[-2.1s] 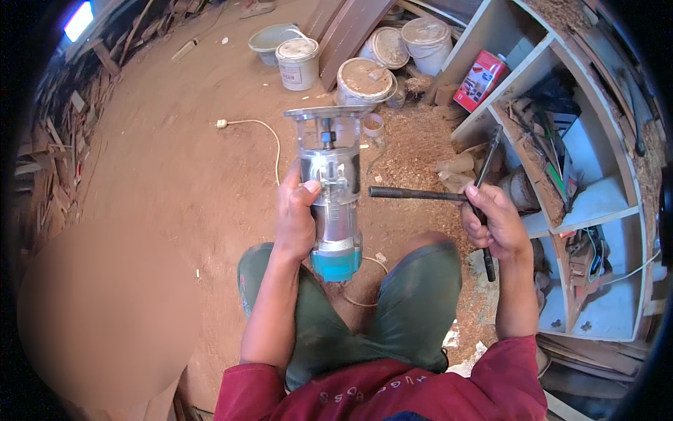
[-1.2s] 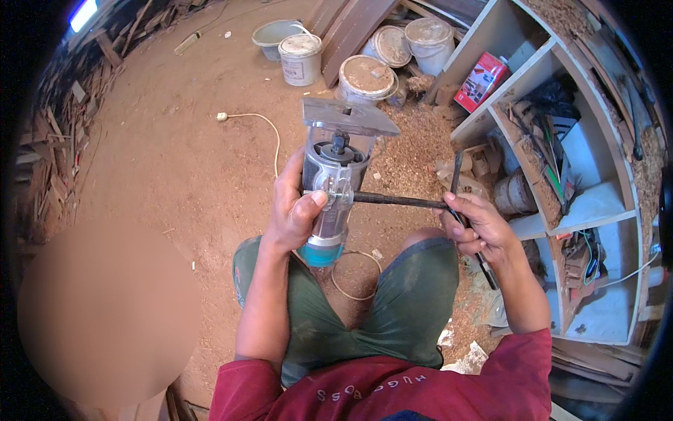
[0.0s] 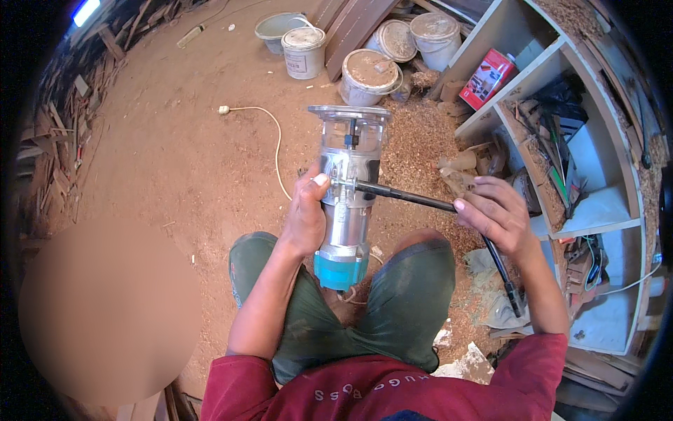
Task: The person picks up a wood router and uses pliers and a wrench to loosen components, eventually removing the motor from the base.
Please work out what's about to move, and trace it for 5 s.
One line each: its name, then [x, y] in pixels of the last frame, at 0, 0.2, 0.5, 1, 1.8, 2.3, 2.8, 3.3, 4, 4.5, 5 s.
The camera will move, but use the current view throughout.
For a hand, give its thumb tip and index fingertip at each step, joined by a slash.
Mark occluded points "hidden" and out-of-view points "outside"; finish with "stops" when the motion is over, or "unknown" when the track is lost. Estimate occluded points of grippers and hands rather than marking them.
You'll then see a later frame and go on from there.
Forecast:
silver and teal router motor: [346, 219] [350, 222] [364, 250] [365, 270] [362, 284] stops
clear plastic router base: [350, 139] [358, 142] [375, 179] [372, 215] [363, 223] stops
black Y-shaped socket wrench: [475, 213] [489, 206] [490, 231] [450, 247] [460, 255] [453, 252] [449, 247] [449, 249] [451, 250] [469, 262] [461, 255]
pincer pliers with orange bands: hidden [305, 188] [305, 188] [305, 188] [301, 191] [223, 194] [283, 266] stops
left hand: [323, 175]/[353, 169] [331, 179]/[358, 174] [391, 248]/[363, 199] [377, 266]/[347, 233] [309, 205]/[297, 202] [242, 224]/[242, 215] [257, 303]/[250, 292] [261, 301]/[257, 290] [255, 292]/[255, 279] [258, 285]/[264, 274] [255, 288]/[264, 274]
right hand: [463, 219]/[457, 202] [478, 211]/[463, 200] [480, 228]/[482, 218] [444, 249]/[448, 231] [455, 257]/[462, 240] [448, 248]/[454, 232] [444, 248]/[449, 232] [446, 250]/[450, 233] [449, 250]/[452, 234] [459, 256]/[450, 263] [449, 244]/[442, 256]

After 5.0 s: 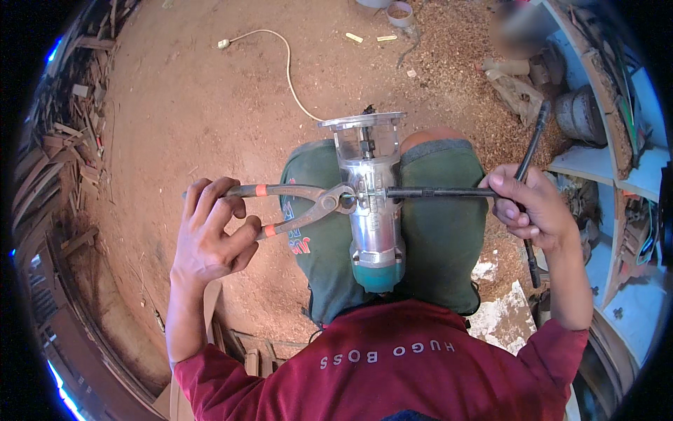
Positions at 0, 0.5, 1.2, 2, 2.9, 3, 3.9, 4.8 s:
black Y-shaped socket wrench: [512, 193] [516, 188] [529, 189] [515, 203] [515, 196] [516, 197] [506, 152] [474, 156]
pincer pliers with orange bands: [282, 206] [283, 210] [283, 208] [284, 212] [281, 210] [283, 209] [242, 180] [284, 174]
left hand: [248, 237]/[250, 223] [251, 232]/[249, 229] [250, 239]/[249, 228] [247, 244]/[246, 234] [248, 238]/[246, 232] [248, 237]/[245, 231] [245, 217]/[243, 208] [400, 251]/[356, 206]
right hand: [496, 175]/[485, 190] [499, 174]/[488, 184] [502, 171]/[467, 199] [500, 197]/[479, 194] [495, 181]/[473, 192] [495, 195]/[475, 195] [503, 152]/[498, 135] [423, 144]/[418, 136]

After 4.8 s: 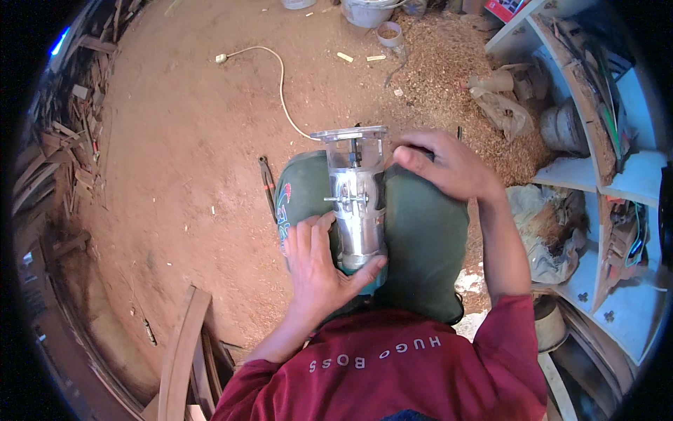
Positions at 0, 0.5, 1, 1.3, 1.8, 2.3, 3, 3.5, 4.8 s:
silver and teal router motor: [360, 232] [361, 242] [367, 224] [322, 257] [385, 162] [440, 134] [405, 128] [428, 137] [428, 137]
clear plastic router base: [354, 157] [339, 176] [296, 145] [255, 200] [175, 160] [274, 148] [287, 153] stops
left hand: [379, 261]/[336, 220] [396, 277]/[335, 238] [212, 185]/[274, 114] [178, 243]/[273, 121] [171, 155]/[167, 142] [270, 141]/[262, 130] [259, 105]/[250, 89] [326, 133]/[325, 103] [341, 166]/[339, 129]
right hand: [397, 161]/[395, 153] [355, 251]/[359, 160] [351, 278]/[330, 210] [324, 304]/[302, 257] [352, 177]/[356, 129] [431, 124]/[423, 126] [382, 137]/[391, 141] [569, 153]/[568, 149] [624, 118]/[622, 116]

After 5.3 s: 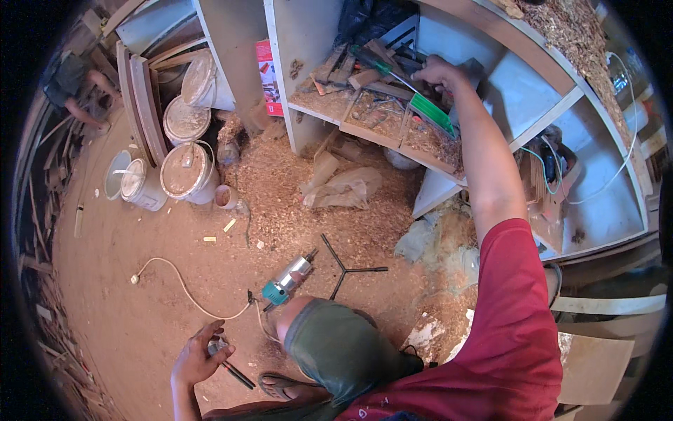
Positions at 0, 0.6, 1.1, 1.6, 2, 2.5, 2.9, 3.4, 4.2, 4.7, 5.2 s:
silver and teal router motor: [288, 280] [288, 280] [288, 280] [288, 280] [288, 280] [288, 280] [290, 277] [287, 287] [279, 293] [278, 292] [266, 308]
flat open-ended spanner: hidden hidden [438, 76] [384, 139] [350, 212] [362, 251] [333, 273] [319, 277] [306, 282] [307, 285] hidden
flat open-ended spanner: hidden hidden [442, 76] [368, 136] [272, 250] [240, 276] [279, 283] [283, 266] [275, 276] [273, 280] [310, 266]
left hand: [233, 350]/[220, 324] [229, 353]/[216, 329] [232, 348]/[221, 323] [275, 305]/[272, 281] [244, 234]/[262, 224] [231, 265]/[239, 261] [298, 276]/[283, 271] [295, 290]/[281, 272] [284, 295]/[272, 282] [283, 281]/[274, 272] [309, 269]/[310, 260]
right hand: [409, 78]/[422, 73] [428, 95]/[429, 89] [441, 69]/[445, 59] [414, 125]/[435, 128] [359, 197]/[346, 227] [358, 244]/[355, 244] [341, 269]/[339, 268] [323, 283]/[322, 279] [304, 282]/[303, 277] [303, 276]/[303, 267] [314, 266]/[310, 260]

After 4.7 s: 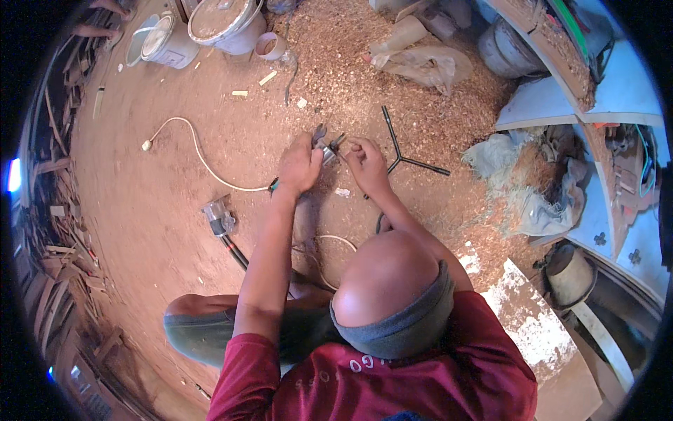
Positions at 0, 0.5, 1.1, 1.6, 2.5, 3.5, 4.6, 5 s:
silver and teal router motor: [311, 164] [289, 183] [289, 183] [297, 176] stops
flat open-ended spanner: [307, 149] [361, 140] [373, 139] [373, 152] [363, 155] [354, 146] [349, 153] [351, 163]
left hand: [321, 153]/[311, 140] [360, 142]/[364, 133] [366, 142]/[367, 134] [348, 167]/[320, 139] [348, 163]/[329, 142] [347, 162]/[326, 139] [337, 163]/[323, 141] [333, 169]/[326, 147]
right hand: [347, 152]/[350, 141] [367, 142]/[362, 134] [376, 142]/[374, 140] [380, 145]/[380, 141] [355, 164]/[369, 160] [354, 150]/[361, 149] [340, 148]/[350, 153] [343, 144]/[358, 135]

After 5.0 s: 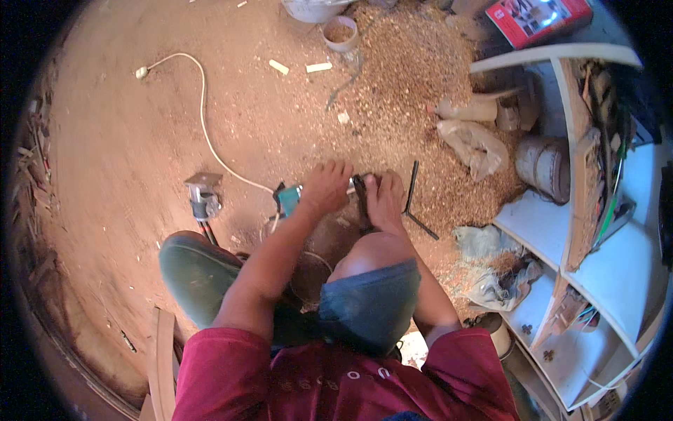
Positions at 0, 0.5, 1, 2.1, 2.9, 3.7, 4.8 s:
flat open-ended spanner: [363, 197] [363, 196] [371, 193] [361, 195] [366, 197] [379, 206] [378, 202]
left hand: [342, 193]/[345, 170] [343, 187]/[343, 174] [348, 199]/[344, 181] [361, 193]/[350, 164] [358, 191]/[355, 155] [356, 177]/[346, 160] [359, 173]/[346, 159]
right hand: [366, 178]/[380, 170] [391, 180]/[408, 179] [380, 187]/[404, 183] [362, 203]/[367, 198] [370, 185]/[372, 185] [370, 215]/[377, 213] [359, 213]/[371, 209]

